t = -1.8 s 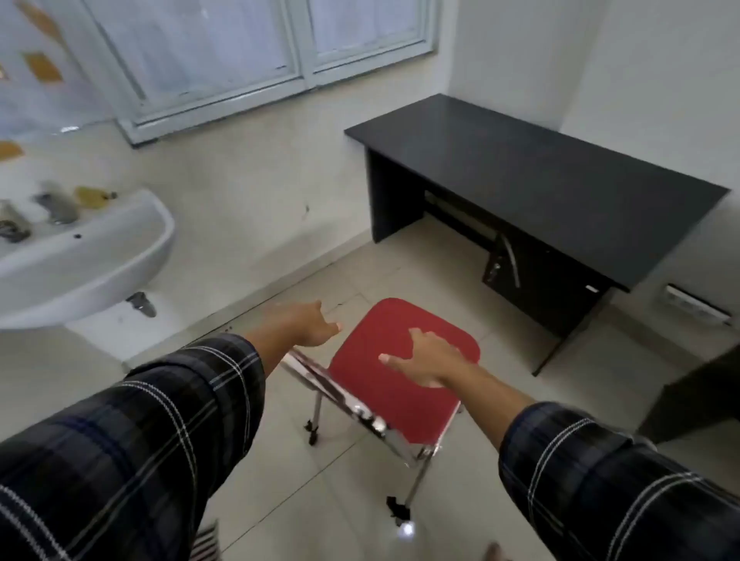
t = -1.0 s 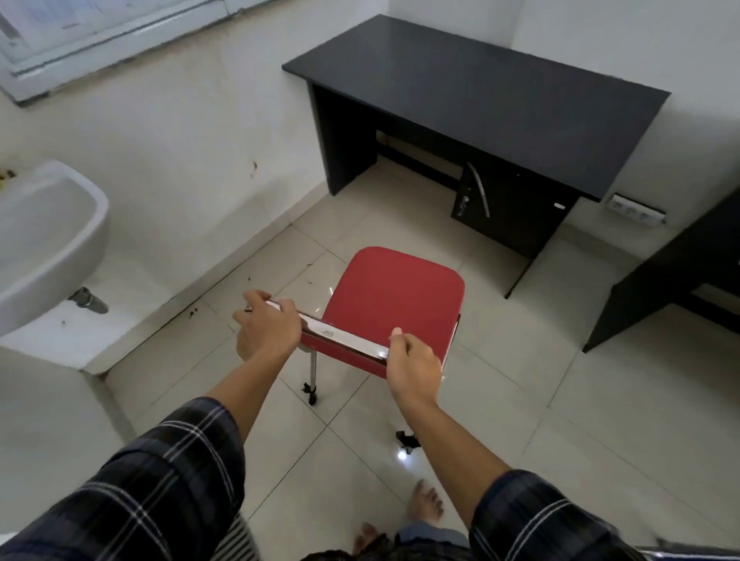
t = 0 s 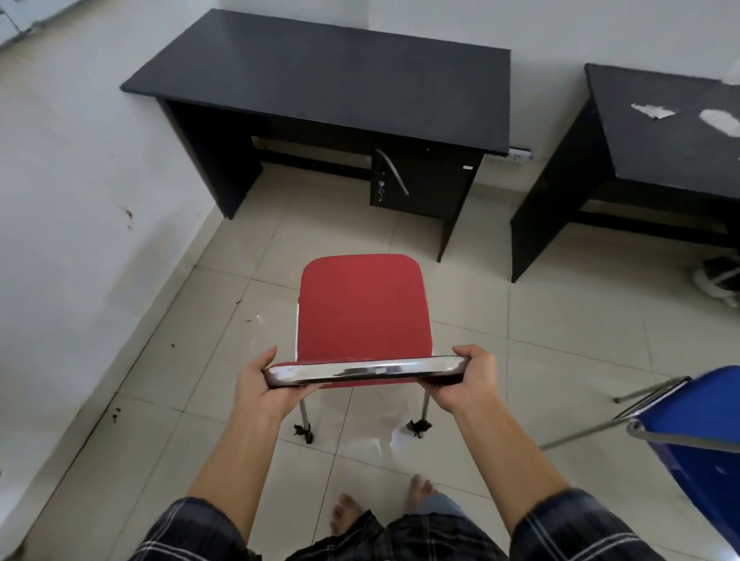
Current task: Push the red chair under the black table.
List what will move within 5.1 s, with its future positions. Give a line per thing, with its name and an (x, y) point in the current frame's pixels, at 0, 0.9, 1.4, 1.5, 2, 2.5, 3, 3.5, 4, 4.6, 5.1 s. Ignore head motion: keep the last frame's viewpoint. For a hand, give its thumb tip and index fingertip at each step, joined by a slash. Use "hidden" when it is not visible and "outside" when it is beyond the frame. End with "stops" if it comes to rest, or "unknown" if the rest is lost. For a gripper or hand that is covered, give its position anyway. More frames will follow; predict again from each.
red chair: (364, 335) (325, 255) (284, 212) (280, 208) (269, 181) (273, 164) (260, 154) (248, 154) (247, 157) (246, 162) (248, 164)
left hand: (289, 347)/(312, 363) (261, 260)/(267, 269) (219, 205)/(223, 206) (212, 197)/(219, 204) (193, 154)/(201, 168) (201, 120)/(207, 141) (178, 94)/(183, 113) (166, 76)/(172, 91) (171, 68)/(175, 70) (165, 69)/(171, 76) (163, 65)/(168, 72)
right hand: (444, 353)/(441, 350) (393, 232)/(394, 233) (334, 184)/(334, 186) (325, 177)/(326, 180) (297, 145)/(299, 151) (292, 112)/(296, 117) (266, 98)/(268, 101) (248, 92)/(250, 94) (248, 86)/(253, 91) (243, 85)/(245, 88) (242, 85)/(245, 91)

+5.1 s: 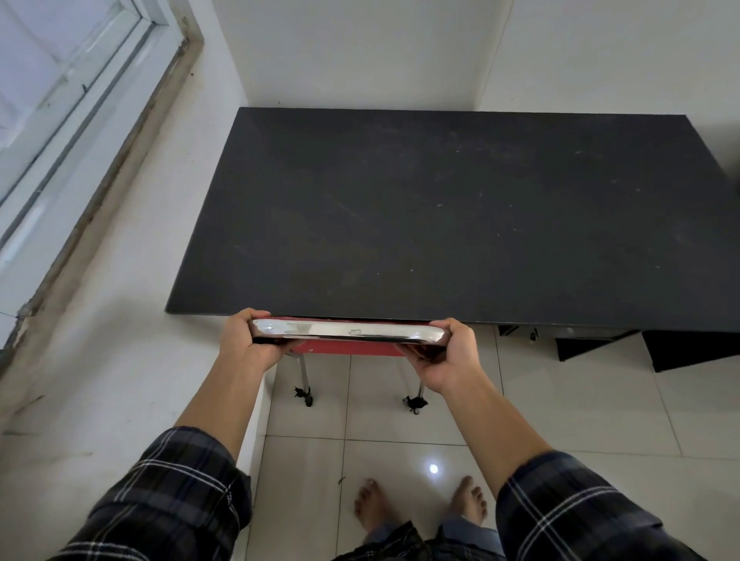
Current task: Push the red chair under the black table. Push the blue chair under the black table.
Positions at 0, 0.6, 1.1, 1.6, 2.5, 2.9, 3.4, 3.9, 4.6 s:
red chair: (351, 340) (345, 334) (359, 319) stops
left hand: (274, 317)/(271, 310) (263, 317)/(267, 325) (477, 388)/(409, 362) outside outside outside outside outside outside
right hand: (423, 326)/(418, 324) (426, 325)/(420, 334) (568, 429)/(579, 397) outside unknown

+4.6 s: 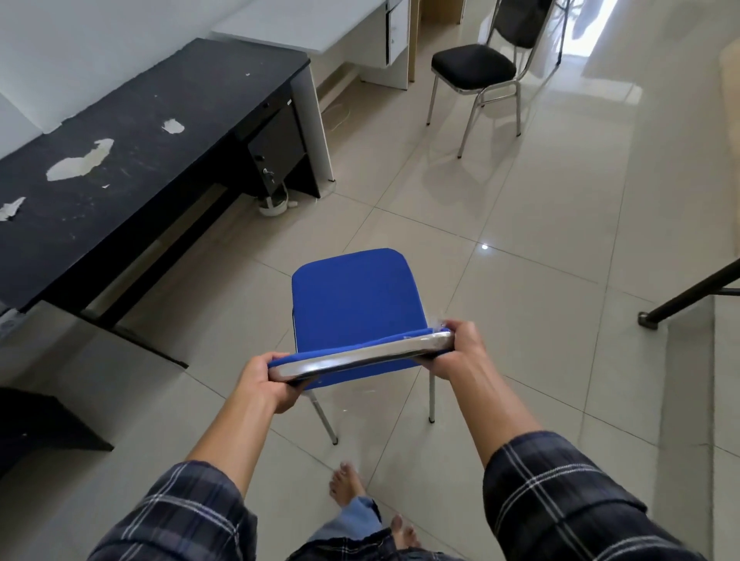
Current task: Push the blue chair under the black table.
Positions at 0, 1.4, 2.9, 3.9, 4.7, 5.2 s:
blue chair: (358, 330) (342, 258) (202, 267) (192, 265) (186, 265) (172, 255)
left hand: (297, 363)/(297, 358) (286, 234)/(284, 232) (111, 227)/(107, 233) (91, 206)/(88, 217) (74, 200)/(91, 208) (130, 190)/(132, 195)
right hand: (434, 329)/(431, 331) (392, 200)/(390, 204) (199, 170)/(199, 175) (167, 152)/(172, 165) (171, 147)/(175, 161) (190, 144)/(197, 162)

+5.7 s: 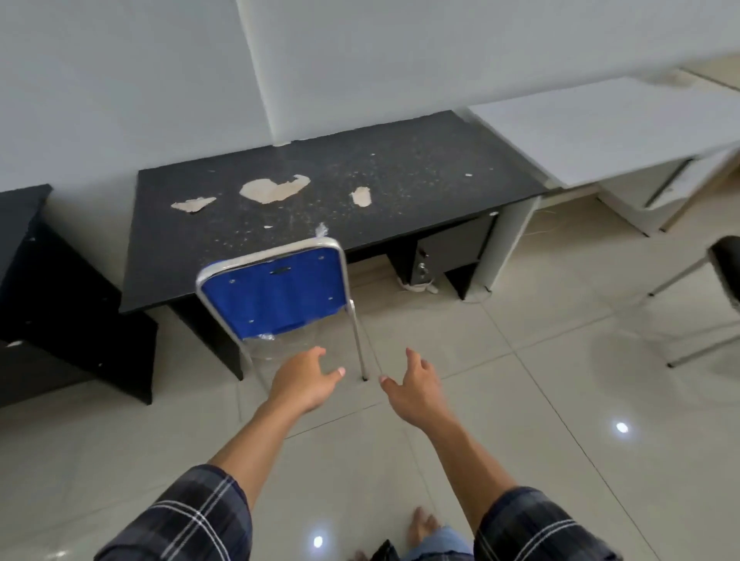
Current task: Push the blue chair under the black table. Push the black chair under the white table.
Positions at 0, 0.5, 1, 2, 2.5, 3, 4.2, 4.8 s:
black chair with glossy backrest: (723, 272) (723, 272) (723, 272) (723, 272) (723, 272) (723, 272) outside outside
left hand: (343, 366)/(322, 347) (640, 406)/(600, 355) outside outside outside outside outside outside
right hand: (382, 374)/(410, 349) (647, 422)/(685, 402) outside outside outside outside outside outside

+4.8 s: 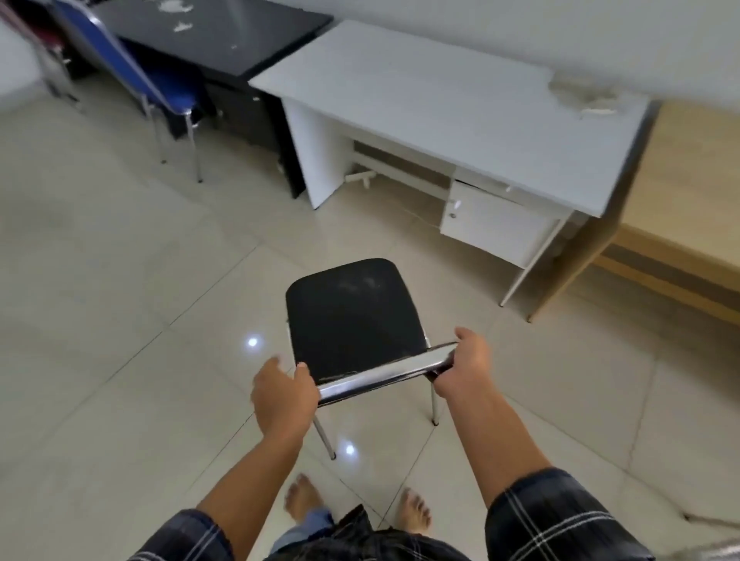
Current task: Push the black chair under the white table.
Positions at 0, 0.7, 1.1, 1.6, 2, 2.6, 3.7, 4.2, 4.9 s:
black chair with glossy backrest: (361, 341) (361, 335) (349, 294) (327, 235) (325, 181) (332, 135) (292, 82) (279, 71) (272, 83)
left hand: (298, 366)/(286, 363) (309, 366)/(308, 366) (289, 302)/(290, 303) (265, 220)/(265, 224) (270, 162)/(270, 162) (286, 108)/(288, 114) (271, 68)/(274, 65) (269, 53)/(277, 73) (375, 163)/(390, 147)
right hand: (447, 331)/(445, 338) (437, 329)/(436, 332) (408, 283)/(409, 285) (366, 217)/(370, 220) (358, 159)/(360, 163) (361, 113)/(364, 119) (324, 90)/(327, 92) (323, 83)/(315, 94) (365, 203)/(402, 218)

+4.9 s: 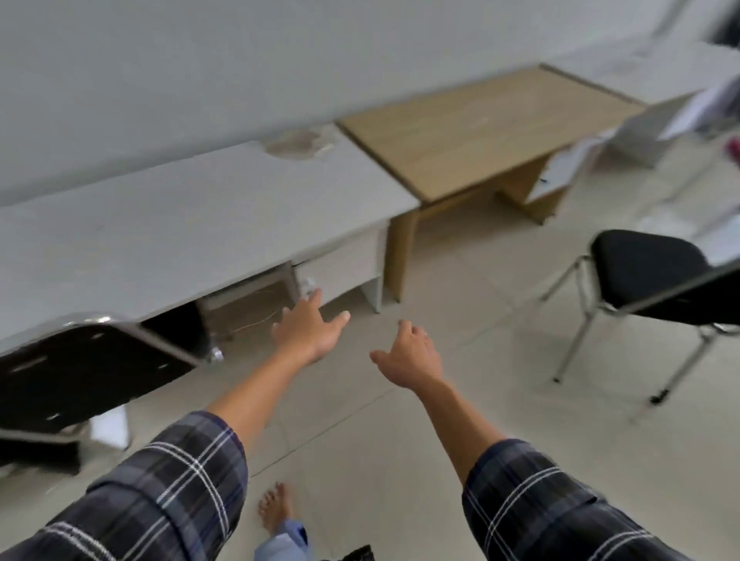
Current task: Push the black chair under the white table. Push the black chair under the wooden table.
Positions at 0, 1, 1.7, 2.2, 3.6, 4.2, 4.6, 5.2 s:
black chair with matte backrest: (665, 283) (665, 283) (667, 287) (642, 295) (546, 263) (475, 249) (458, 247) (451, 244)
left hand: (347, 310)/(318, 286) outside outside outside (662, 204)/(662, 203) (564, 184)/(555, 191) (521, 160)/(520, 160) (508, 154)/(508, 158)
right hand: (372, 349)/(401, 324) outside outside outside (723, 204)/(719, 205) (608, 170)/(605, 171) (556, 148)/(557, 150) (552, 141)/(554, 145)

